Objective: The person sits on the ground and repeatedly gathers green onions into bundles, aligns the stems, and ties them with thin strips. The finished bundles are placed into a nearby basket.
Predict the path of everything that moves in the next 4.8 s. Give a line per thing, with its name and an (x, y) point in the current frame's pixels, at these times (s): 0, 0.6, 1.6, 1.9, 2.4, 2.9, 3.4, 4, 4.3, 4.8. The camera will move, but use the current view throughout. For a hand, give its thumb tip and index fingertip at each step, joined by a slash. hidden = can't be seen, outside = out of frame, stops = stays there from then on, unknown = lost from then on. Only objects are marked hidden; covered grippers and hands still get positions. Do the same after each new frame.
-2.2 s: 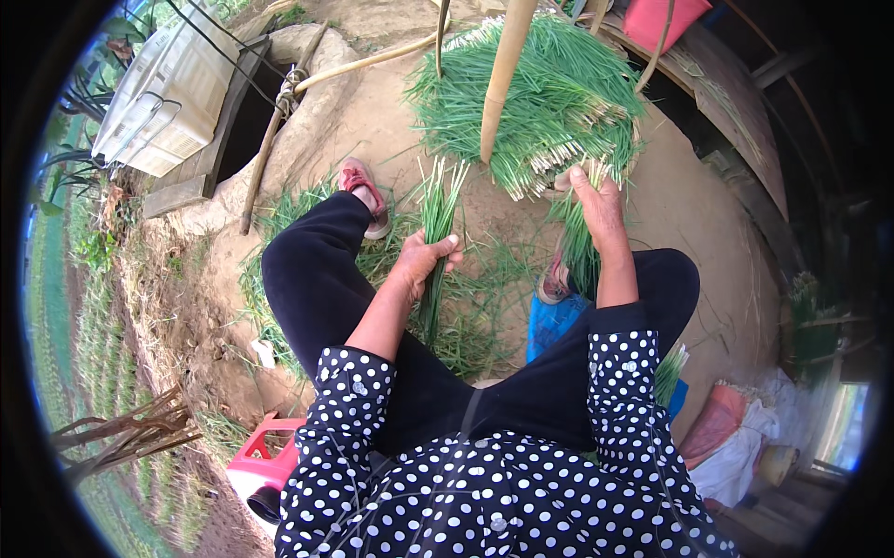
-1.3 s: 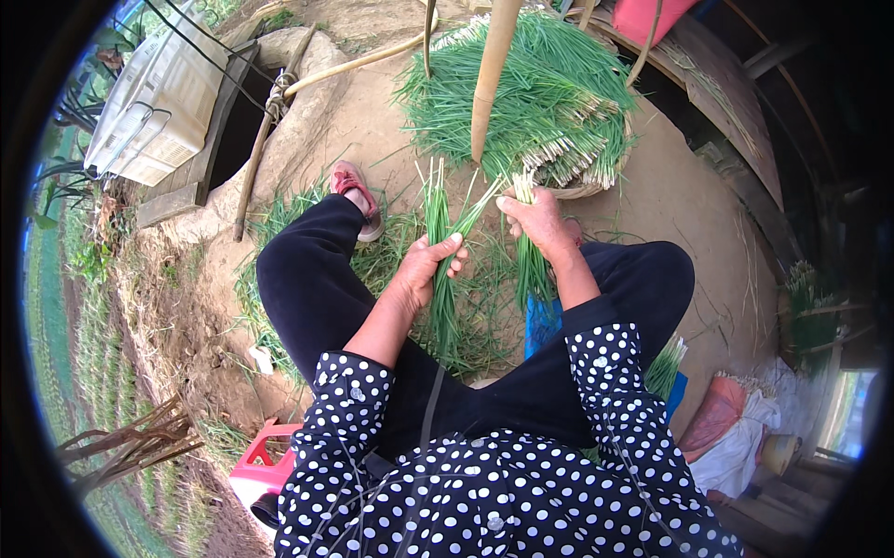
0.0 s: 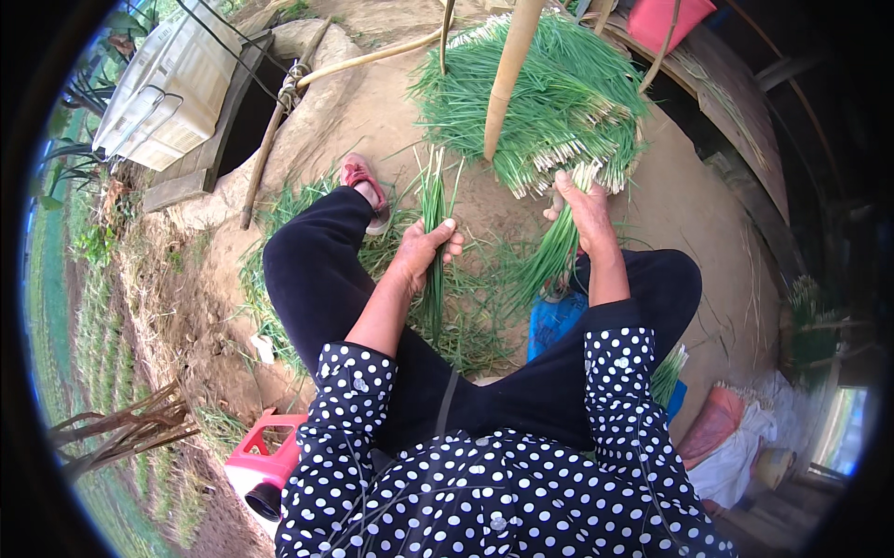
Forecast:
small bunch of green onions: (433, 230) (458, 234) (461, 241) (459, 238) (457, 238) (443, 231) (453, 236) (429, 226) (462, 233) (462, 236)
bundle of trimmed green onions: (560, 240) (568, 247) (546, 260) (555, 255) (536, 256) (543, 252) (528, 258) (550, 265) (535, 271) (543, 248)
left hand: (452, 222)/(452, 228) (469, 228)/(485, 239) (466, 225)/(474, 230) (472, 230)/(474, 227) (469, 227)/(472, 222) (466, 232)/(455, 222) (475, 239)/(467, 229) (453, 224)/(441, 216) (489, 240)/(482, 228) (484, 239)/(481, 234)
right hand: (559, 173)/(556, 182) (547, 200)/(553, 193) (516, 208)/(516, 211) (526, 197)/(526, 197) (516, 203)/(512, 206) (556, 181)/(560, 185) (506, 205)/(503, 202) (517, 223)/(509, 222) (496, 236)/(487, 235) (534, 190)/(528, 197)

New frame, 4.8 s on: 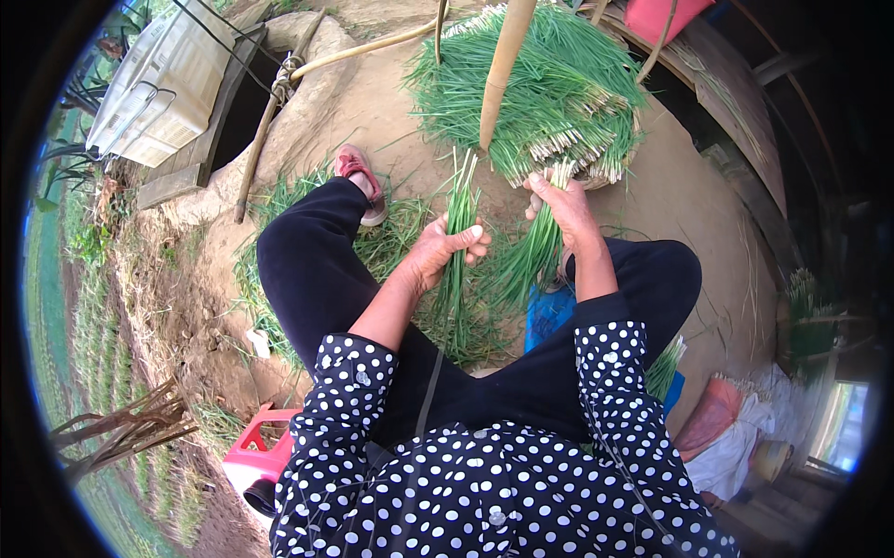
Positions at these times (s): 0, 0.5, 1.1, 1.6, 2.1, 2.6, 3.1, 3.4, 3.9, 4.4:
small bunch of green onions: (458, 226) (462, 236) (452, 225) (447, 223) (454, 228) (453, 230) (438, 226) (443, 224) (455, 226) (427, 217)
bundle of trimmed green onions: (541, 237) (525, 246) (530, 251) (552, 255) (531, 255) (527, 257) (553, 268) (555, 258) (542, 252) (573, 226)
left hand: (480, 228)/(478, 223) (472, 220)/(481, 227) (468, 219)/(468, 214) (462, 216)/(460, 212) (471, 226)/(470, 219) (464, 222)/(463, 215) (445, 208)/(441, 206) (457, 218)/(452, 211) (470, 227)/(467, 214) (439, 224)/(437, 214)
right hand: (531, 179)/(525, 186) (504, 192)/(508, 191) (504, 196)/(508, 197) (525, 196)/(529, 201) (497, 203)/(502, 204) (498, 214)/(504, 213) (522, 224)/(532, 226) (534, 203)/(536, 197) (517, 194)/(516, 193) (601, 164)/(599, 168)

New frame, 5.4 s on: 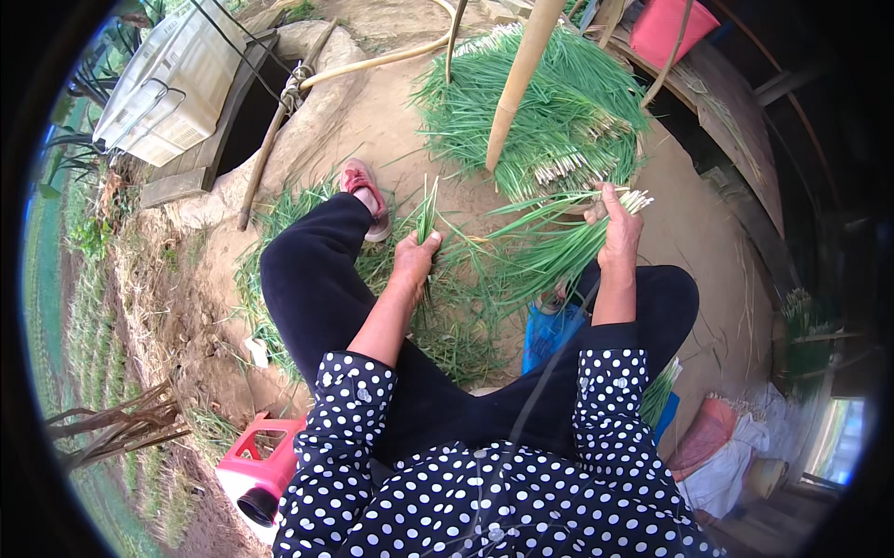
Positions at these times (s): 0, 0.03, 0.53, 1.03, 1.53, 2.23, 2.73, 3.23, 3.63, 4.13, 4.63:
small bunch of green onions: (423, 234) (422, 234) (450, 249) (464, 260) hidden hidden hidden hidden hidden hidden hidden
bundle of trimmed green onions: (573, 246) (577, 246) (527, 270) (518, 281) (572, 260) (646, 321) stops
left hand: (441, 233)/(443, 237) (436, 230)/(438, 234) (464, 244)/(470, 249) (475, 260)/(478, 266) (413, 230)/(382, 214) (456, 229)/(456, 224) (496, 337)/(498, 327) (553, 303)/(553, 300) (554, 326)/(550, 313) (569, 323)/(570, 313) (509, 271)/(511, 264)
right hand: (602, 186)/(594, 186) (613, 185)/(605, 186) (513, 210)/(513, 212) (490, 231)/(492, 224) (592, 200)/(581, 203) (743, 315)/(739, 307) (741, 322)/(737, 317) (738, 320)/(734, 312) (739, 317)/(733, 309) stops

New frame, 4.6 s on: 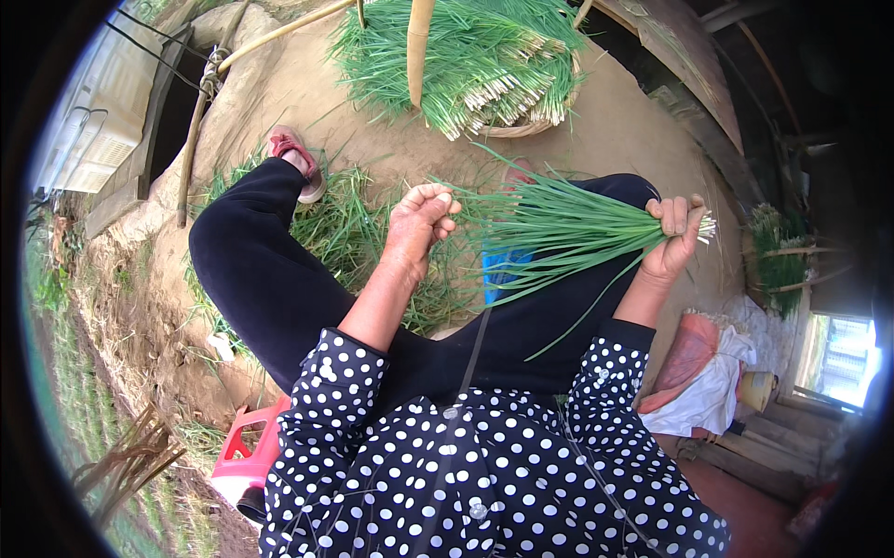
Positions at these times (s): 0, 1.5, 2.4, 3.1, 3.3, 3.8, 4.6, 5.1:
bundle of trimmed green onions: (603, 229) (598, 224) (600, 225) (599, 223) (600, 221) (508, 179) (483, 264) (488, 231)
left hand: (445, 198)/(447, 190) (430, 228)/(431, 210) (471, 277)/(464, 262) (480, 264)/(478, 268) (443, 232)/(444, 240) (523, 232)/(483, 152) (479, 237)/(482, 239) (510, 233)/(503, 220)
right hand: (705, 212)/(698, 202) (696, 201)/(686, 192) (695, 203)/(684, 192) (693, 201)/(679, 188) (685, 187)/(669, 175) (506, 108)/(492, 114) (438, 240)/(467, 236) (454, 218)/(466, 194)

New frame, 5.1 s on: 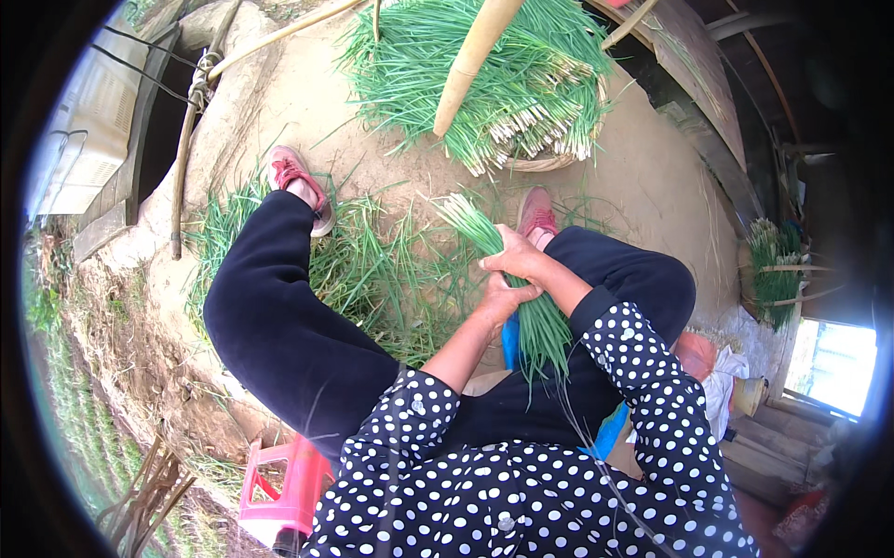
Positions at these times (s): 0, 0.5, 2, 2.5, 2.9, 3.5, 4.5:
bundle of trimmed green onions: (514, 279) (474, 272) (470, 288) (669, 363) (590, 344) (568, 322) hidden
left hand: (538, 285)/(529, 268) (448, 231)/(465, 234) (455, 230)/(460, 203) (553, 199)/(549, 151) (515, 203)/(509, 175) (483, 231)/(477, 203) (435, 250)/(427, 234)
right hand: (479, 264)/(489, 234) (459, 291)/(463, 263) (432, 319)/(472, 218) (678, 344)/(678, 334) (596, 328)/(604, 329) (564, 317)/(582, 315) (600, 125)/(599, 111)

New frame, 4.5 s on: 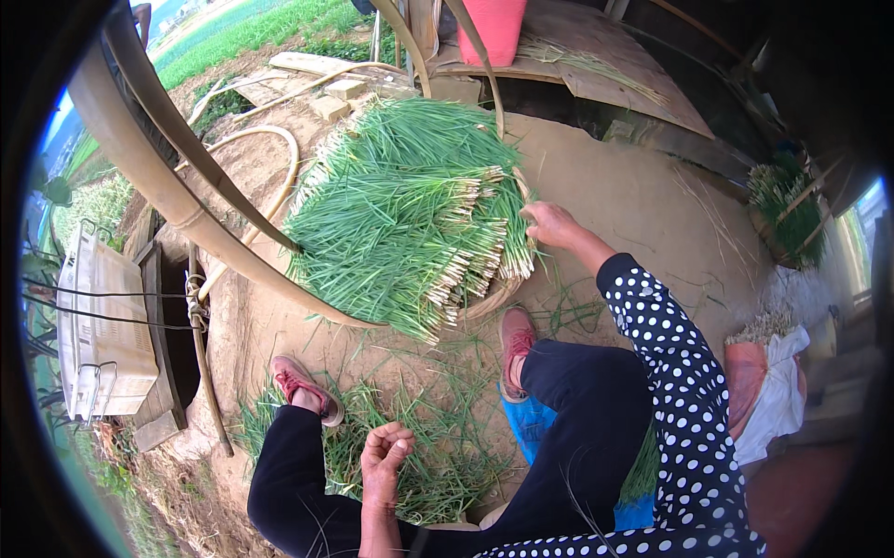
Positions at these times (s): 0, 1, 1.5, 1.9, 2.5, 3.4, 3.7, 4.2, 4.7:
thick bunch of untrimmed green onions: (412, 193) (416, 193) (420, 208) (415, 197) (405, 143) (459, 485) (391, 451) (465, 438) (457, 434)
left hand: (403, 442)/(396, 428) (419, 447)/(410, 434) (429, 449)/(421, 436) (423, 452)/(415, 437) (416, 446)/(408, 431) (484, 505)/(495, 462) (417, 456)/(410, 425) (433, 409)/(467, 393) (445, 409)/(463, 400)
right hand: (529, 231)/(524, 214) (448, 206)/(446, 191) (451, 218)/(449, 203) (448, 212)/(439, 182) (463, 163)/(454, 130) (469, 415)/(414, 388) (428, 471)/(427, 399) (490, 446)/(475, 405) (481, 437)/(468, 401)

